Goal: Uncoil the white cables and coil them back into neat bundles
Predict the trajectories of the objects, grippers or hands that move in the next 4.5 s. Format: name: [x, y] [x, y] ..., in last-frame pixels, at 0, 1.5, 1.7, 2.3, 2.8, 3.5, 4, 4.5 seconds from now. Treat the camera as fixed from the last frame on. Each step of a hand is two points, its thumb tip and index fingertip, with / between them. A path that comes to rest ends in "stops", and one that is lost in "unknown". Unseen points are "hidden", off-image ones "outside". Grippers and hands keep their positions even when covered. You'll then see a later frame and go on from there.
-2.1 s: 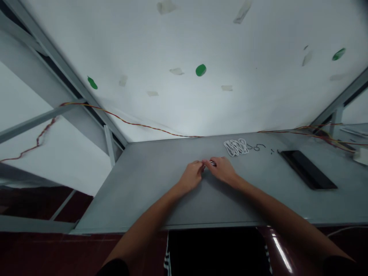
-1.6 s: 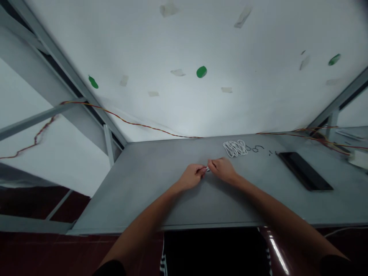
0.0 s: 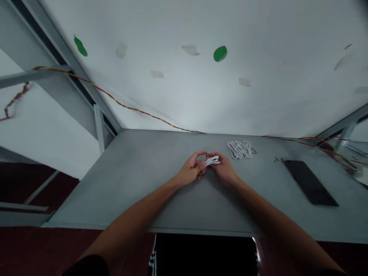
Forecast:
white cable: [210, 161] [205, 159] [204, 159] [205, 162] [205, 165] [204, 164] [203, 160] [201, 159]
left hand: [209, 162]/[208, 155] [206, 157]/[203, 162] [206, 159]/[203, 162] [210, 165]/[206, 164] [209, 165]/[208, 168] [211, 166]/[208, 164] [214, 163]/[205, 161] [208, 160]/[204, 161]
right hand: [204, 161]/[207, 157] [207, 164]/[198, 160] [207, 165]/[199, 160] [208, 164]/[200, 163] [208, 164]/[201, 163] [210, 160]/[203, 162] [212, 158]/[205, 160] [209, 159]/[202, 159]

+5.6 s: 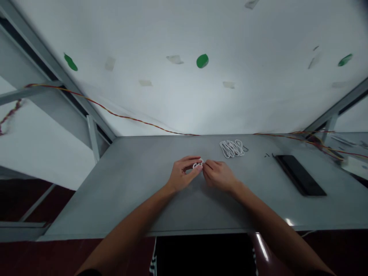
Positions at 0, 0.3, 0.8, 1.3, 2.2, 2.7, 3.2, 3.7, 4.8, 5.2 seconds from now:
white cable: [197, 165] [200, 161] [198, 155] [155, 148] stops
white cable: [227, 149] [227, 149] [227, 149] [212, 153] [194, 160] [192, 161] [190, 160] [195, 158] [197, 167] [197, 165]
white cable: [237, 148] [237, 148] [237, 148] [225, 150] [227, 151] [232, 152] stops
left hand: [201, 167]/[203, 163] [200, 174]/[205, 163] [192, 165]/[199, 158] [187, 161]/[187, 153] [183, 159]/[185, 155] [185, 166]/[184, 164] [182, 167]/[180, 162] [180, 154]/[180, 155] [198, 167]/[201, 166] [198, 170]/[202, 171]
right hand: [204, 169]/[203, 171] [205, 166]/[203, 172] [205, 159]/[204, 164] [214, 155]/[214, 155] [236, 153]/[233, 153] [207, 162]/[206, 161] [210, 160]/[209, 160] [214, 152]/[214, 151] [200, 171]/[199, 170] [199, 174]/[199, 171]

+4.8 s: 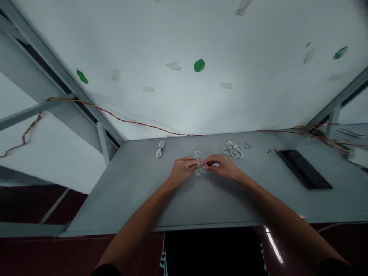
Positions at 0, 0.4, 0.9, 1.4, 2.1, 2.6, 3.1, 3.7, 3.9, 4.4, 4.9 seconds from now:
white cable: [200, 164] [200, 162] [204, 175] [209, 195] [206, 152] [211, 161] [208, 169] [210, 165] [211, 166] [211, 157] [213, 157]
left hand: [201, 165]/[203, 164] [201, 167]/[205, 168] [149, 166]/[147, 169] [134, 187]/[132, 191] [208, 152]/[210, 151] [210, 157]/[211, 169] [208, 154]/[206, 169] [212, 157]/[209, 168] [214, 162]/[208, 171] [210, 157]/[208, 166] [211, 158]/[211, 156]
right hand: [203, 168]/[202, 167] [202, 171]/[202, 168] [269, 152]/[271, 158] [287, 173]/[292, 182] unknown

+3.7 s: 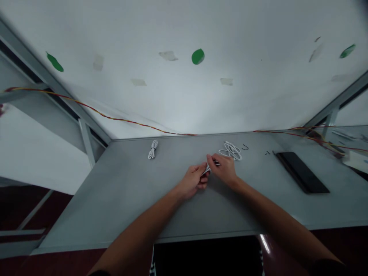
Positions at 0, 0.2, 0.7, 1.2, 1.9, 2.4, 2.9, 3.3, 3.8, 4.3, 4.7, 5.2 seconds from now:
white cable: [208, 169] [209, 171] [208, 161] [211, 161] [208, 160] [205, 156] [204, 157] [204, 158] [202, 163] [201, 162] [201, 161] [199, 158]
left hand: [210, 162]/[206, 172] [213, 167]/[205, 176] [208, 161]/[205, 170] [209, 163]/[208, 159] [207, 161]/[203, 164] [199, 159]/[199, 161] [201, 160]/[201, 162] [201, 161]/[203, 163] [206, 160]/[204, 161] [206, 163]/[206, 163] [205, 160]/[205, 162] [202, 158]/[202, 162]
right hand: [206, 157]/[211, 167] [207, 155]/[212, 163] [245, 147]/[245, 148] [207, 163]/[207, 159] [206, 168]/[205, 165] [204, 160]/[209, 154] [205, 164]/[197, 161] [205, 164]/[199, 164] [204, 164]/[200, 165] [204, 162]/[202, 165] [208, 152]/[205, 154] [203, 164]/[199, 161]

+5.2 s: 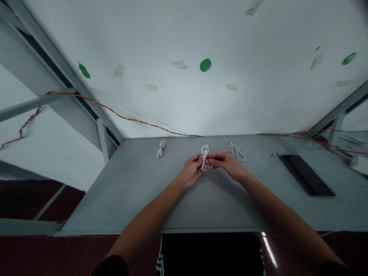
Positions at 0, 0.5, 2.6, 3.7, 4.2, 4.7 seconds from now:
right hand: [208, 162]/[205, 160] [207, 162]/[208, 164] [209, 162]/[203, 158] [209, 163]/[201, 163] [212, 160]/[211, 161] [214, 158]/[220, 164]

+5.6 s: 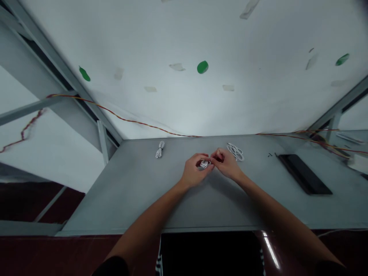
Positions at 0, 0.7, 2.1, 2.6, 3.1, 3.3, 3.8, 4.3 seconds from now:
white cable: [204, 164] [170, 146] stops
white cable: [235, 152] [230, 149] [206, 164] [211, 174] [211, 169] [204, 156] stops
left hand: [212, 165]/[211, 162] [181, 157]/[185, 153] [195, 162]/[201, 156] [208, 170]/[204, 172] [202, 165]/[204, 165] [193, 152]/[195, 152] [201, 156]/[203, 153] [205, 160]/[208, 160]
right hand: [208, 158]/[221, 160] [230, 148]/[229, 143] [213, 159]/[212, 159] [211, 164]/[210, 164] unknown

